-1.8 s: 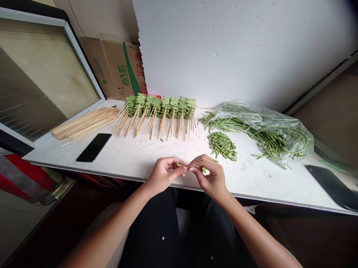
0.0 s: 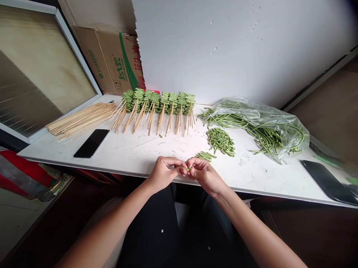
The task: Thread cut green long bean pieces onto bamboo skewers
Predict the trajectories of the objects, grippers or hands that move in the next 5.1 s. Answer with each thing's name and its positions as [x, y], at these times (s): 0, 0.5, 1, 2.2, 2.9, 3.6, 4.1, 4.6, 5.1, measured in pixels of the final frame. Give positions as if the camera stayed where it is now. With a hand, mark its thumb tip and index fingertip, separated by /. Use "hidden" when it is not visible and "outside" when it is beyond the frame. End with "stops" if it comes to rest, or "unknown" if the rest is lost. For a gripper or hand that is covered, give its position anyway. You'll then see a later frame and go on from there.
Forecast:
thin bamboo skewer: [153, 139] [153, 139] [153, 139] [154, 139] [171, 140] [179, 144] [178, 143] [180, 144] [181, 144]
cut green bean piece: [161, 136] [161, 136] [161, 136] [160, 136] [173, 140] [181, 143] [181, 143] [182, 144] [184, 145]
cut green bean piece: [187, 170] [231, 141] [227, 138] [201, 146] [212, 139] [212, 142] stops
left hand: [187, 166]/[185, 168] [184, 159]/[185, 156] [180, 156]/[178, 155] [146, 144]/[147, 142] [148, 142]/[152, 145] [154, 143]/[157, 147] [153, 143]/[157, 147] [151, 144]/[158, 149] [151, 147]/[159, 150]
right hand: [190, 168]/[192, 169] [229, 140]/[230, 141] [225, 138]/[223, 137] [202, 150]/[201, 149] [216, 142]/[212, 139] [215, 143]/[211, 143] stops

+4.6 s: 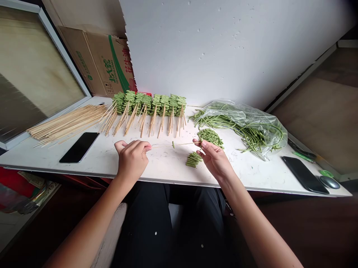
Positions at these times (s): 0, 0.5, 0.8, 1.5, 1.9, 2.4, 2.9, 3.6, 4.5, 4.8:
thin bamboo skewer: [171, 144] [172, 145] [174, 146] [176, 150] [180, 153] [176, 147] [172, 145] [175, 149] stops
cut green bean piece: [173, 144] [175, 145] [177, 146] [182, 148] [186, 151] [179, 146] [173, 145] [176, 149] stops
cut green bean piece: [200, 142] [201, 142] [201, 142] [197, 144] [188, 151] [180, 145] [174, 144] [178, 148] stops
cut green bean piece: hidden hidden hidden hidden hidden hidden [203, 155] [206, 144] [202, 144] [201, 144]
left hand: [142, 146]/[149, 150] [142, 149]/[151, 152] [142, 151]/[153, 153] [149, 154]/[157, 156] [154, 157]/[162, 161] [153, 152]/[158, 155] [151, 153]/[156, 154] [153, 154]/[158, 155] stops
right hand: [203, 142]/[200, 142] [203, 142]/[201, 142] [203, 143]/[202, 141] [197, 147]/[195, 149] [190, 152]/[189, 153] [207, 142]/[198, 142] [201, 156]/[201, 154] [207, 143]/[204, 143] [204, 144]/[200, 144] [203, 145]/[201, 146]

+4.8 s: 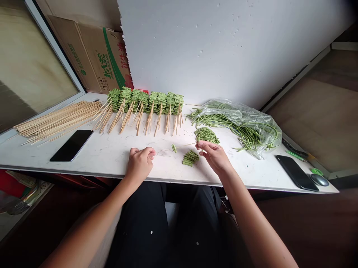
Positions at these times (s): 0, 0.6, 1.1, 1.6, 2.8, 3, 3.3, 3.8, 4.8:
cut green bean piece: [198, 143] [195, 143] [189, 147] [184, 149] [178, 146] [178, 143] [180, 146] stops
left hand: [148, 154]/[154, 155] [146, 156]/[154, 156] [149, 157]/[157, 158] [152, 159]/[160, 158] [150, 156]/[160, 153] [149, 157]/[161, 153] stops
right hand: [200, 143]/[198, 144] [196, 144]/[196, 145] [188, 149]/[189, 151] [187, 151]/[186, 150] [203, 145]/[200, 146] [203, 141]/[203, 143] [204, 141]/[202, 139] [203, 140]/[199, 140] [200, 141]/[198, 143]

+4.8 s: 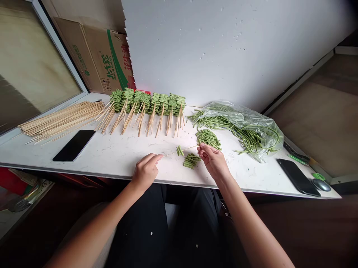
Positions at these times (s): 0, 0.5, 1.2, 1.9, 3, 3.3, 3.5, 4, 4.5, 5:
cut green bean piece: [200, 145] [200, 147] [188, 153] [181, 146] [183, 148] [183, 148] [183, 148] [181, 146] [182, 147] [183, 149]
right hand: [202, 144]/[199, 145] [201, 144]/[201, 150] [191, 151]/[191, 156] [198, 151]/[195, 152] [196, 157]/[195, 160] [199, 159]/[195, 159] [198, 157]/[194, 156] [187, 150]/[185, 153] [204, 142]/[202, 143] [204, 145]/[200, 145]

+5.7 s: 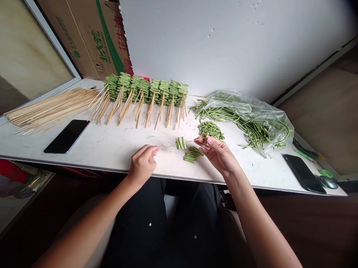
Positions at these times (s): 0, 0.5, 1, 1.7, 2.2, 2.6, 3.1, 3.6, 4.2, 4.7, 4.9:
cut green bean piece: [181, 143] [181, 144] [181, 145] [180, 145] [183, 148] [183, 149] [181, 143] [176, 137] [179, 140] [183, 144] [183, 144]
cut green bean piece: [183, 142] [183, 144] [183, 145] [183, 145] [186, 148] [186, 148] [184, 143] [179, 136] [182, 139] [185, 144] [185, 144]
cut green bean piece: [205, 140] [205, 141] [204, 141] [200, 141] [192, 146] [189, 148] [187, 143] [181, 135] [184, 139] [188, 144] [188, 144]
cut green bean piece: hidden hidden hidden hidden hidden hidden hidden [197, 151] [204, 140] [210, 138] [209, 139]
left hand: [146, 154]/[160, 151] [146, 156]/[160, 151] [145, 156]/[160, 151] [145, 157]/[160, 151] [147, 157]/[162, 153] [148, 157]/[163, 154] [148, 154]/[160, 151] [151, 148]/[157, 148] [151, 150]/[159, 149] stops
right hand: [207, 140]/[201, 138] [207, 140]/[203, 139] [205, 142]/[204, 140] [201, 142]/[201, 142] [194, 147]/[194, 148] [189, 149]/[189, 151] [190, 151]/[189, 143] [200, 153]/[199, 152] [205, 143]/[204, 141] [213, 139]/[209, 138] [210, 141]/[207, 138]

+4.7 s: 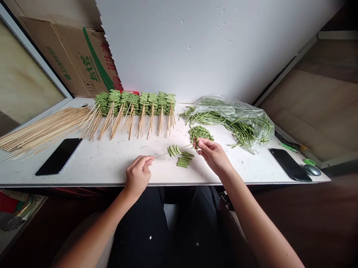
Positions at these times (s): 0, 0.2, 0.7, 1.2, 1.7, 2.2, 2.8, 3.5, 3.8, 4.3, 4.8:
cut green bean piece: [197, 142] [196, 143] [195, 144] [194, 145] [193, 146] [192, 146] [191, 147] [180, 153] [181, 153] [181, 148] [181, 149]
cut green bean piece: hidden hidden hidden hidden hidden hidden hidden hidden hidden [188, 155] [197, 146]
right hand: [199, 143]/[196, 142] [196, 145]/[194, 142] [196, 145]/[194, 142] [194, 147]/[195, 144] [193, 147]/[194, 145] [191, 148]/[192, 146] [190, 148]/[191, 149] [180, 155]/[182, 156] [182, 155]/[183, 155] [191, 153]/[187, 152] [195, 145]/[194, 144]

